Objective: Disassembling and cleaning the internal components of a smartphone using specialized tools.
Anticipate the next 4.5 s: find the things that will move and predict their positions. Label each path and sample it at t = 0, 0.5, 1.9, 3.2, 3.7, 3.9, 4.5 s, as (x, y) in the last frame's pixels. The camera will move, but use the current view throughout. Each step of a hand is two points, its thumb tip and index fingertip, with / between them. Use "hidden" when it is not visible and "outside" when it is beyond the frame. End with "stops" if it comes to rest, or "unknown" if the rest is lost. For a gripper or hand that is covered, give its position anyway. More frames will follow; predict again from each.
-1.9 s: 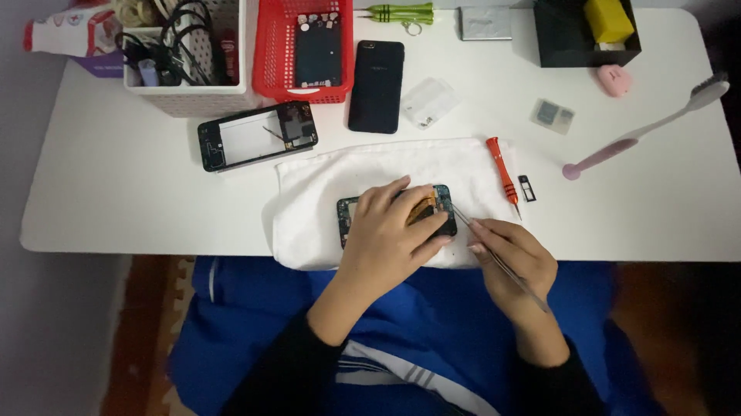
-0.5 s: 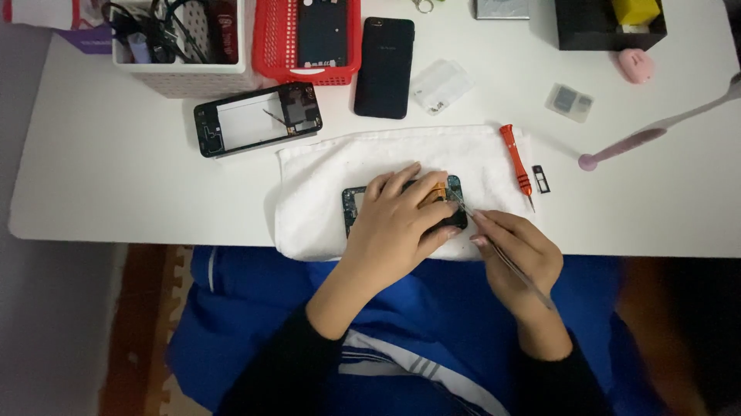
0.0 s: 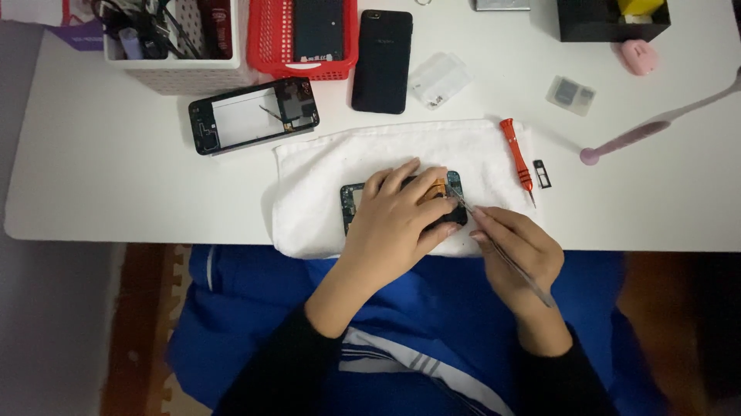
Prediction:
metal tweezers: (501, 248) (494, 254) (522, 248) (516, 259) stops
right hand: (471, 222)/(474, 211) (481, 222)/(472, 221) (482, 228)/(482, 217) (480, 222)/(482, 221) (486, 225)/(487, 214) (487, 225)/(487, 213) (486, 217)/(483, 218)

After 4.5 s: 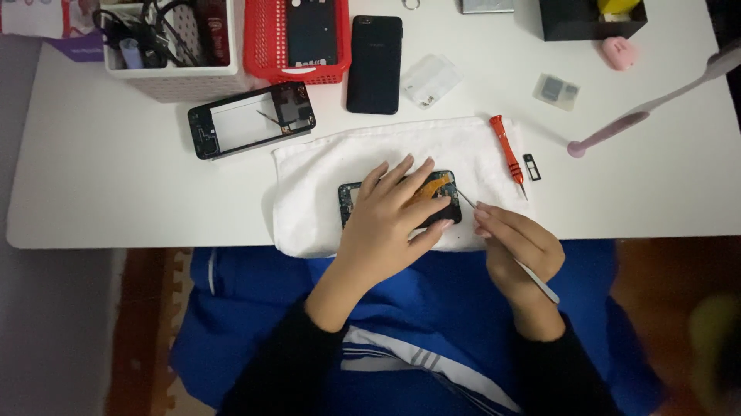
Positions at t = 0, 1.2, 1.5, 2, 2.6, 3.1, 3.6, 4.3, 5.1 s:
metal tweezers: (507, 247) (350, 111) (294, 119) (410, 123) (505, 229) (497, 242) (334, 147) (531, 205) (522, 219)
opened phone body: (399, 202) (384, 216) (384, 216) (384, 216) (388, 216) (392, 211) (389, 213) (385, 210) (397, 205)
black phone midframe: (251, 120) (158, 138) (131, 168) (140, 164) stops
wide orange flex cable: (427, 190) (260, 99) (231, 114) (255, 135) stops
narrow orange flex cable: hidden (314, 286) (314, 286) (314, 286) (314, 286) (363, 226) (245, 129) (262, 123) (262, 123)
left hand: (448, 223)/(450, 200) (153, 179)/(144, 176) (133, 195)/(127, 193) (153, 191)/(149, 187) (372, 235)/(355, 190) (374, 234)/(357, 191) (373, 232)/(356, 196) (372, 231)/(349, 191) (447, 203)/(440, 165)
right hand: (479, 210)/(476, 211) (297, 80)/(285, 77) (267, 103)/(254, 101) (364, 120)/(365, 105) (463, 218)/(459, 205) (456, 210)/(451, 208) (318, 134)/(304, 127) (489, 192)/(485, 183) (482, 200)/(481, 197)

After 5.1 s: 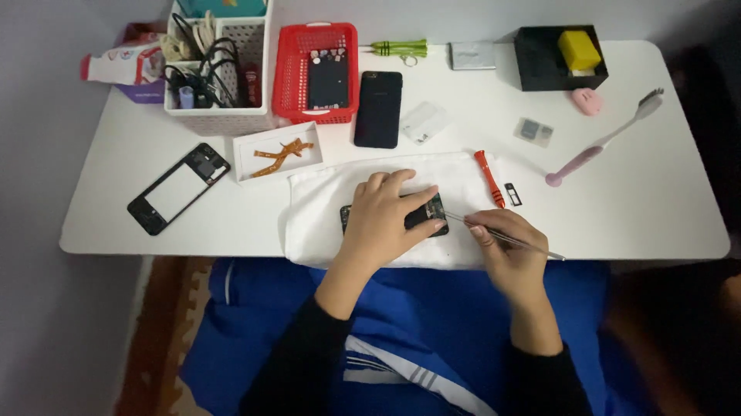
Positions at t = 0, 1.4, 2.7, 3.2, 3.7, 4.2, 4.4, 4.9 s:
metal tweezers: (504, 236) (492, 249) (481, 277) (499, 275) (496, 253) (511, 267) stops
opened phone body: (395, 221) (394, 218) (393, 216) (392, 218) (390, 219) (393, 223) (385, 232) (374, 237)
small teal circuit board: (438, 208) (438, 208) (440, 206) (453, 202) (460, 189) stops
left hand: (439, 221)/(433, 190) (439, 224)/(434, 191) (442, 239)/(426, 189) (445, 241)/(425, 188) (438, 239)/(422, 183) (408, 247)/(409, 188) (407, 246)/(396, 176) (384, 221)/(334, 167)
right hand: (469, 219)/(468, 217) (462, 229)/(462, 224) (461, 245)/(458, 241) (474, 259)/(476, 248) (479, 220)/(476, 216) (492, 243)/(494, 234) stops

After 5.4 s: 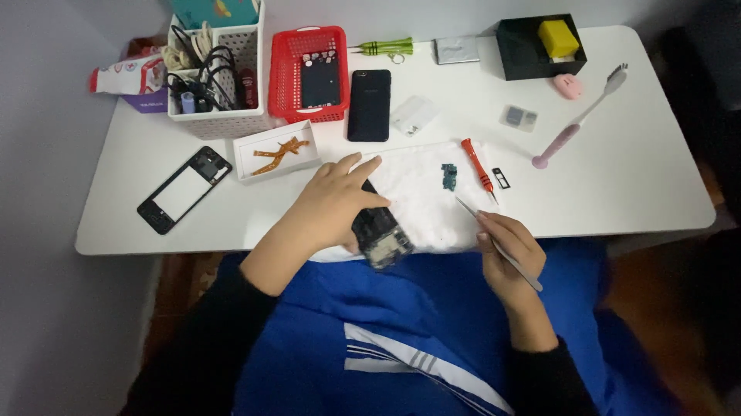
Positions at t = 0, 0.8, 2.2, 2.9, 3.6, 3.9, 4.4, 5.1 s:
metal tweezers: (499, 244) (486, 229) (469, 228) (459, 238) (463, 214) (446, 198) (450, 197) (435, 177)
opened phone body: (373, 224) (386, 202) (387, 194) (387, 195) (385, 196) stops
left hand: (350, 253)/(381, 207) (412, 224)/(387, 180) (408, 213)/(413, 188) (408, 213)/(412, 190) (408, 213)/(410, 192) (407, 213)/(407, 196) stops
right hand: (477, 226)/(479, 215) (454, 208)/(455, 195) (442, 209)/(442, 200) (438, 208)/(443, 204) (432, 200)/(434, 187) (419, 183)/(419, 169) (422, 184)/(422, 171) (413, 167)/(407, 161)

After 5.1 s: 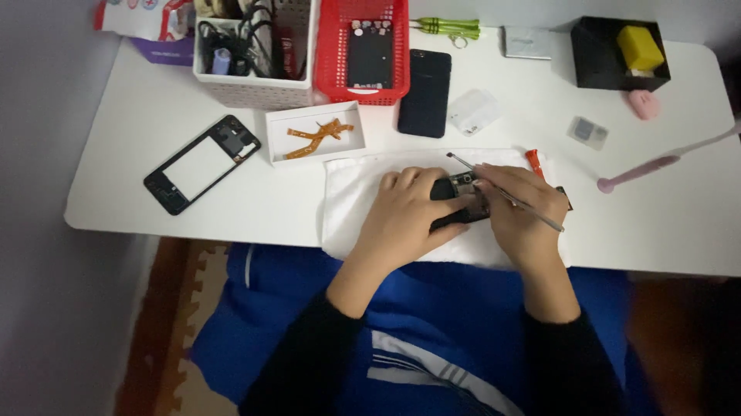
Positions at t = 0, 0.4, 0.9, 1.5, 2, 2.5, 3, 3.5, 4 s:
metal tweezers: (507, 193) (378, 140) (584, 243) (559, 254) (554, 267) (525, 276) (534, 283) (564, 311) (559, 321)
phone motherboard with metal shields: (469, 195) (469, 195) (469, 195) (469, 195) (469, 195) (469, 195) (479, 194) (516, 215) (516, 228)
tiny black camera module: (449, 155) (339, 137) (347, 138) stops
left hand: (463, 226)/(462, 204) (458, 224)/(439, 213) (460, 228)/(466, 198) (463, 226)/(467, 196) (464, 224)/(468, 194) (463, 223)/(467, 189) (461, 226)/(461, 157) (463, 224)/(461, 162) (462, 223)/(461, 164)
right hand: (481, 177)/(478, 169) (369, 138)/(357, 132) (544, 210)/(531, 206) (522, 232)/(520, 229) (517, 241)/(515, 237) (493, 247)/(500, 243) (512, 268)/(512, 256) (543, 277)/(546, 280) (539, 288)/(539, 289)

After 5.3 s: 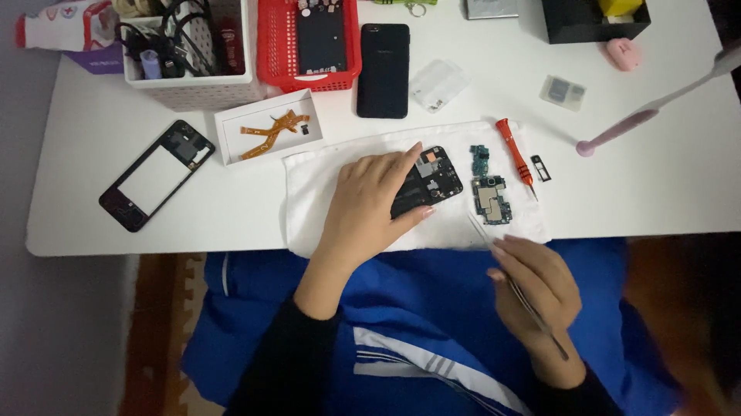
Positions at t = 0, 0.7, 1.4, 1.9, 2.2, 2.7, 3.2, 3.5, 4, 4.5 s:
metal tweezers: (518, 288) (499, 238) (581, 244) (533, 303) (521, 297) (516, 286) (540, 291) (546, 301) (562, 299) (567, 282)
left hand: (430, 208)/(420, 146) (427, 210)/(419, 143) (429, 212)/(421, 157) (429, 211)/(416, 160) stops
right hand: (488, 269)/(496, 254) (474, 216)/(476, 206) (576, 228)/(563, 228) (512, 284)/(518, 272) (503, 279)/(503, 266) (498, 264)/(501, 250) (515, 264)/(517, 260) (520, 276)/(521, 273) (548, 273)/(532, 266) (565, 261)/(543, 254)

